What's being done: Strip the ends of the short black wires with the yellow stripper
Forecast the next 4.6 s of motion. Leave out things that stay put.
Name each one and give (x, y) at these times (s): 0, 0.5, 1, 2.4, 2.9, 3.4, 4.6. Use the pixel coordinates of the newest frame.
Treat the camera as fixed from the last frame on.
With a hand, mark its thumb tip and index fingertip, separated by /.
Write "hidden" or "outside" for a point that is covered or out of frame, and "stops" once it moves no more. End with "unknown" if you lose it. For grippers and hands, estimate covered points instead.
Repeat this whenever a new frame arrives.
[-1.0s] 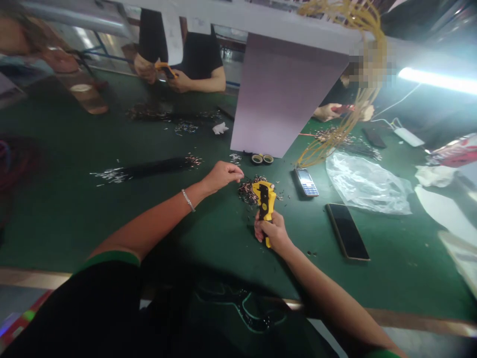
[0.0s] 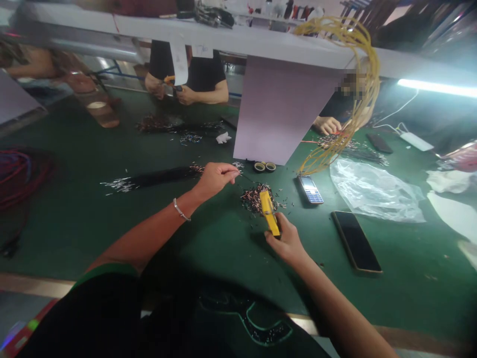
yellow and black wire stripper: (269, 212) (246, 232) (249, 234) (246, 232) (275, 210) (280, 208) (278, 214)
short black wire: (240, 173) (244, 182) (258, 207) (244, 183) (241, 177) (243, 182) (249, 190)
left hand: (235, 173)/(237, 177) (243, 181)/(244, 186) (256, 201)/(252, 207) (238, 181)/(239, 186) (235, 177)/(236, 179) (236, 180)/(239, 184) (243, 189)/(245, 193)
right hand: (265, 232)/(265, 223) (256, 235)/(254, 225) (270, 222)/(264, 221) (249, 241)/(251, 228) (274, 221)/(270, 211) (277, 232)/(269, 211) (275, 239)/(265, 218)

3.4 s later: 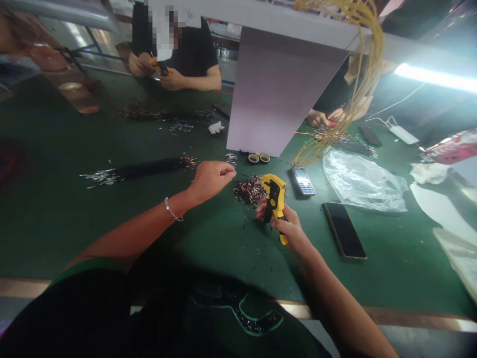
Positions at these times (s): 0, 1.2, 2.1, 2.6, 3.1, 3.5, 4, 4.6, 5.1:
yellow and black wire stripper: (275, 201) (273, 206) (271, 206) (273, 200) (264, 194) stops
short black wire: (238, 174) (243, 182) (244, 184) (244, 188) (243, 187) (245, 190) (248, 193) (248, 190) (251, 197)
left hand: (231, 172)/(233, 176) (238, 181)/(239, 186) (239, 182)/(240, 187) (235, 184)/(236, 190) (236, 184)/(239, 190) (240, 186)/(240, 194) (243, 191)/(240, 201) (244, 192)/(240, 200) (246, 197)/(248, 201)
right hand: (272, 224)/(264, 204) (269, 231)/(260, 211) (268, 231)/(259, 211) (265, 223)/(259, 204) (257, 216)/(253, 198) (255, 215)/(252, 200) (256, 216)/(252, 203) (256, 218)/(254, 207) (255, 217)/(254, 203)

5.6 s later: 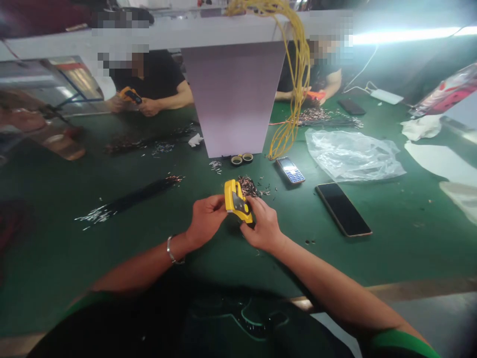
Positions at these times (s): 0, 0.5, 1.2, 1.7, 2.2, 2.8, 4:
short black wire: (225, 205) (228, 203) (235, 201) (236, 202) (230, 201) stops
left hand: (231, 206)/(233, 208) (230, 204)/(227, 215) (231, 205)/(234, 211) (230, 205)/(234, 213) (229, 202)/(227, 214) (230, 202)/(222, 216) (229, 203)/(221, 217)
right hand: (245, 221)/(241, 198) (245, 221)/(242, 200) (245, 223)/(243, 217) (245, 222)/(244, 219) (242, 222)/(238, 209) (241, 221)/(237, 205) (241, 219)/(241, 213)

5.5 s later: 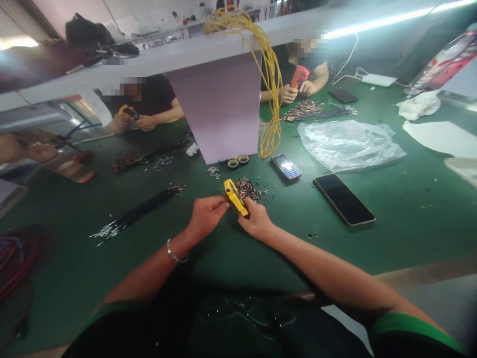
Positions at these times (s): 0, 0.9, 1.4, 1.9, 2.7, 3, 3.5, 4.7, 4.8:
yellow and black wire stripper: (237, 200) (248, 198) (243, 206) (244, 207) (243, 209) (243, 209) (240, 210) (238, 207) (235, 206)
short black wire: (227, 203) (218, 190) (216, 196) (219, 198) (217, 198) (217, 199) (217, 198) (216, 193) (213, 193)
left hand: (228, 203)/(233, 206) (211, 194)/(217, 193) (214, 196)/(215, 200) (216, 198)/(218, 201) (214, 200)/(218, 201) (214, 200)/(218, 201) (214, 199)/(218, 200) (211, 193)/(214, 195) (211, 193)/(213, 195)
right hand: (241, 215)/(242, 212) (252, 220)/(242, 209) (249, 230)/(237, 219) (250, 230)/(236, 219) (248, 232)/(235, 220) (247, 231)/(236, 220) (244, 231)/(235, 222) (235, 226)/(236, 219) (235, 226)/(236, 218)

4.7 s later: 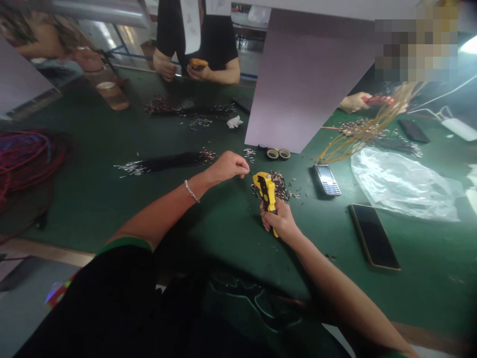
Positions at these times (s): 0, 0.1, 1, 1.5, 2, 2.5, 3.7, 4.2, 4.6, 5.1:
yellow and black wire stripper: (268, 196) (266, 194) (279, 195) (278, 196) (277, 198) (276, 199) (285, 192) (292, 188) (297, 189) (297, 190)
short black wire: (250, 173) (247, 172) (253, 173) (255, 173) (256, 174) (255, 174) (255, 171) (265, 185) (270, 193) (269, 194)
left hand: (245, 172)/(247, 174) (245, 171)/(246, 174) (249, 171)/(250, 175) (252, 172)/(251, 175) (254, 173)/(253, 177) (252, 173)/(252, 177) (252, 170)/(252, 174) (261, 183)/(260, 189) (266, 195)/(263, 201) (264, 194)/(261, 200)
right hand: (259, 213)/(261, 206) (260, 213)/(262, 206) (271, 219)/(268, 204) (271, 221)/(266, 206) (269, 221)/(265, 207) (266, 219)/(266, 211) (273, 214)/(273, 201) (279, 202)/(278, 194) (279, 207)/(281, 195) (279, 209)/(282, 202)

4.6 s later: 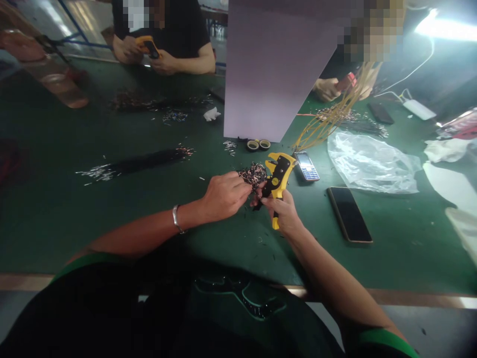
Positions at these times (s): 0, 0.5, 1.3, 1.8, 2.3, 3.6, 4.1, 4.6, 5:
yellow and black wire stripper: (278, 180) (278, 181) (266, 184) (263, 185) (265, 186) (261, 185) stops
short black wire: (252, 187) (252, 187) (246, 185) (251, 188) (251, 189) (249, 187) (248, 187) (247, 186) (243, 174)
left hand: (248, 189)/(246, 196) (246, 188)/(244, 195) (237, 179)/(236, 188) (243, 186)/(242, 193) (244, 189)/(242, 196) (242, 187)/(241, 196) (241, 188)/(241, 195) (240, 186)/(243, 192) (235, 176)/(241, 178)
right hand: (262, 200)/(263, 188) (262, 202)/(265, 195) (254, 206)/(255, 193) (253, 207)/(252, 195) (255, 206)/(254, 199) (249, 201)/(251, 198) (249, 202)/(254, 199) (250, 200)/(253, 197) (248, 199)/(252, 195)

